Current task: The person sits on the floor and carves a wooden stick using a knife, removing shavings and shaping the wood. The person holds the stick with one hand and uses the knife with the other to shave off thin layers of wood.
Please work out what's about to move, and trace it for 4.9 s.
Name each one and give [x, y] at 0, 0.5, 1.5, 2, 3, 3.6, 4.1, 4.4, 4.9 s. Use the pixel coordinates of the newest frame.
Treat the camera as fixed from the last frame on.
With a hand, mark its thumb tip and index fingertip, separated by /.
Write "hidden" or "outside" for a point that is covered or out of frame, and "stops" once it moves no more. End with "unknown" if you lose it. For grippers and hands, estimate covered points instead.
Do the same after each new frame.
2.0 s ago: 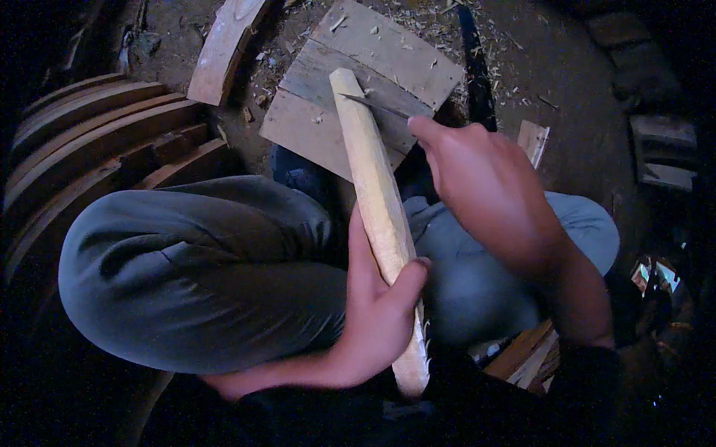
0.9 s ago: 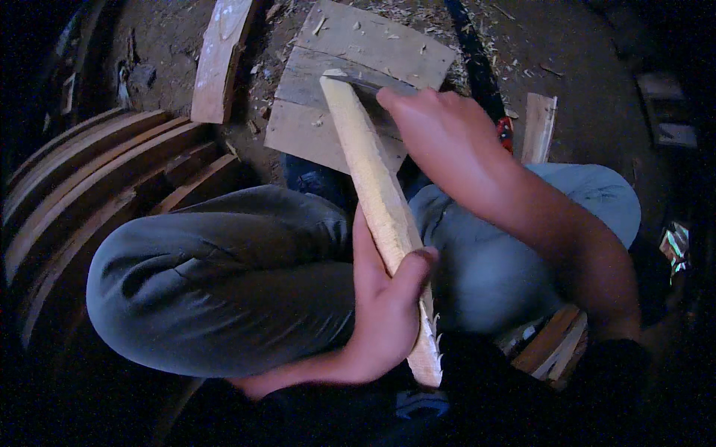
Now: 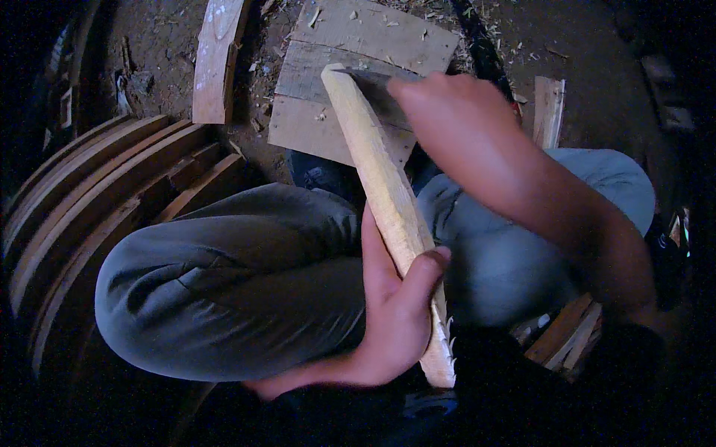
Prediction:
pale wooden stick: [396, 217] [394, 216] [396, 219] [393, 221] [389, 225] [393, 221] [391, 222] [385, 225] [382, 224]
curved carving knife: [375, 76] [382, 83] [366, 76] [370, 80] [357, 79] [385, 94] [377, 93] [367, 90] [364, 92]
left hand: [445, 252]/[399, 188] [433, 270]/[400, 187] [438, 257]/[407, 191] [419, 249]/[395, 193] [414, 232]/[419, 214] [422, 227]/[434, 210] [415, 242]/[410, 212] [407, 249]/[405, 212] [396, 243]/[415, 225]
right hand: [423, 111]/[422, 110] [438, 114]/[432, 110] [415, 113]/[402, 101] [418, 107]/[408, 101] [401, 110]/[391, 102] [445, 144]/[433, 119] [431, 148]/[420, 114] [415, 137]/[406, 110] [420, 137]/[413, 119]

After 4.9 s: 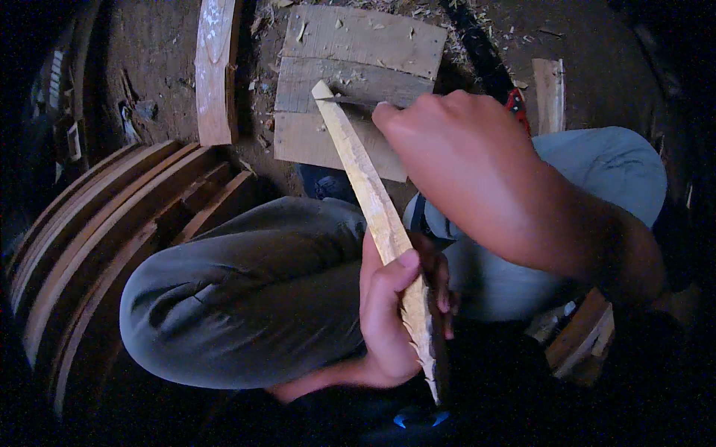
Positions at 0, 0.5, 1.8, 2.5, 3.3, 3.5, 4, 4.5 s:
curved carving knife: [359, 102] [364, 102] [374, 110] [371, 99] [364, 105] [362, 101] [369, 101] [358, 90]
left hand: [402, 249]/[422, 228] [408, 256]/[415, 243] [416, 244]/[422, 205] [417, 238]/[422, 200] [415, 245]/[426, 211] [411, 249]/[422, 219] [418, 246]/[425, 212] [421, 250]/[430, 220]
right hand: [420, 141]/[411, 123] [416, 146]/[413, 130] [436, 159]/[431, 142] [425, 147]/[412, 113] [428, 145]/[416, 125] [426, 134]/[414, 117] [433, 135]/[422, 124] [403, 122]/[400, 117]

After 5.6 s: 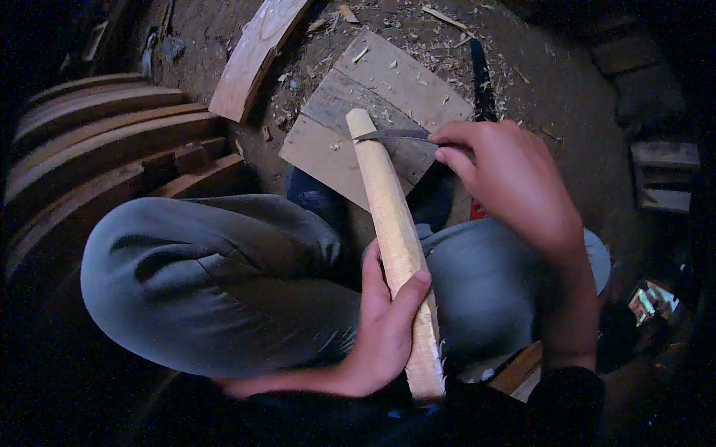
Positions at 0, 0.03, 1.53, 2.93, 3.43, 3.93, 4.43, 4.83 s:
pale wooden stick: [401, 246] [402, 247] [409, 259] [407, 257] [411, 255] [410, 261] stops
curved carving knife: [409, 134] [409, 135] [412, 150] [416, 150] [420, 140] [402, 124] [409, 128] [407, 128]
left hand: [403, 273]/[373, 233] [407, 274]/[376, 234] [425, 281]/[414, 244] [425, 282]/[412, 240] [431, 282]/[419, 239] [429, 282]/[412, 245] [428, 287]/[422, 253] [422, 281]/[413, 251]
right hand: [455, 153]/[453, 141] [456, 153]/[455, 144] [452, 181]/[452, 176] [466, 192]/[457, 179] [462, 181]/[455, 169] [437, 157]/[432, 149] [441, 160]/[436, 152] [442, 154]/[435, 146]

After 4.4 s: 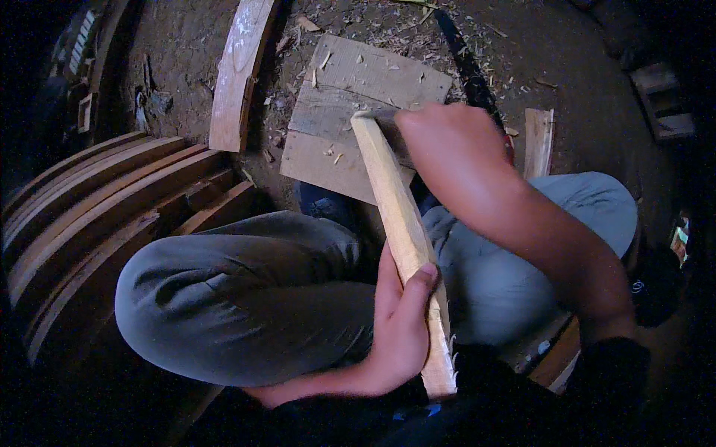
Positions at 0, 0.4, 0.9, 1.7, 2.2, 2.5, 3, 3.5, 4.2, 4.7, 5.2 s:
curved carving knife: [385, 114] [383, 114] [388, 115] [388, 105] [399, 116] [394, 117] [395, 108] [402, 115] [399, 123] [406, 121] [412, 122]
right hand: [426, 136]/[419, 130] [425, 130]/[417, 125] [429, 142]/[421, 135] [430, 110]/[421, 106] [446, 133]/[438, 128] [435, 146]/[433, 143] [438, 123]/[430, 116] [443, 140]/[440, 136] [448, 147]/[435, 140] [452, 131]/[444, 120] [459, 144]/[449, 133]

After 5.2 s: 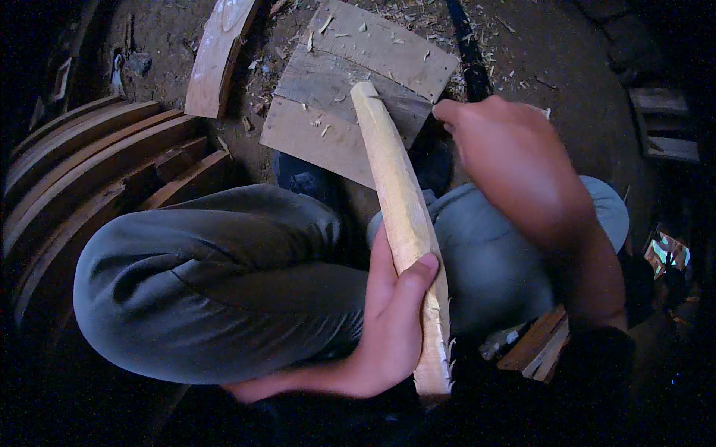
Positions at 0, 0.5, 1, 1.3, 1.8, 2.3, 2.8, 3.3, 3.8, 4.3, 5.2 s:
curved carving knife: [417, 101] [407, 90] [423, 100] [436, 83] [434, 93] [419, 94] [429, 99] [435, 102] [427, 95] [417, 92] [413, 94]
right hand: [467, 131]/[455, 117] [451, 109]/[438, 98] [477, 113]/[473, 101] [485, 95]/[494, 79] [484, 101]/[496, 88] [450, 112]/[464, 108] [472, 116]/[483, 108] [473, 124]/[483, 118] [468, 123]/[469, 125] [451, 131]/[451, 124] [452, 121]/[449, 111]

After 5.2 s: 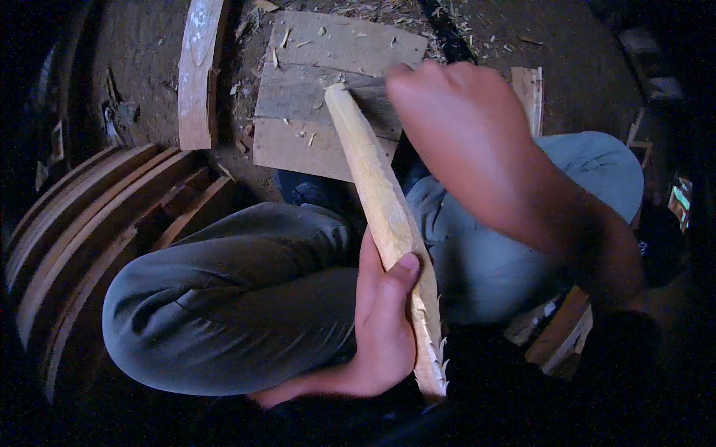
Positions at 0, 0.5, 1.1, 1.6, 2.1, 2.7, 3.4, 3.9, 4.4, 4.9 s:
curved carving knife: [373, 88] [398, 89] [393, 94] [389, 93] [369, 94] [387, 89] [390, 102] [395, 103] [380, 97] [387, 94]
left hand: [400, 260]/[397, 213] [425, 260]/[405, 218] [434, 270]/[405, 220] [430, 269]/[406, 218] [418, 261]/[396, 213] [427, 270]/[407, 219] [426, 265]/[398, 215] [437, 267]/[411, 218] stops
right hand: [420, 106]/[415, 97] [449, 114]/[442, 105] [439, 118]/[438, 110] [437, 116]/[432, 104] [418, 102]/[411, 93] [429, 104]/[425, 97] [442, 130]/[437, 116] [443, 132]/[435, 115] [427, 126]/[416, 107] [433, 118]/[428, 107]

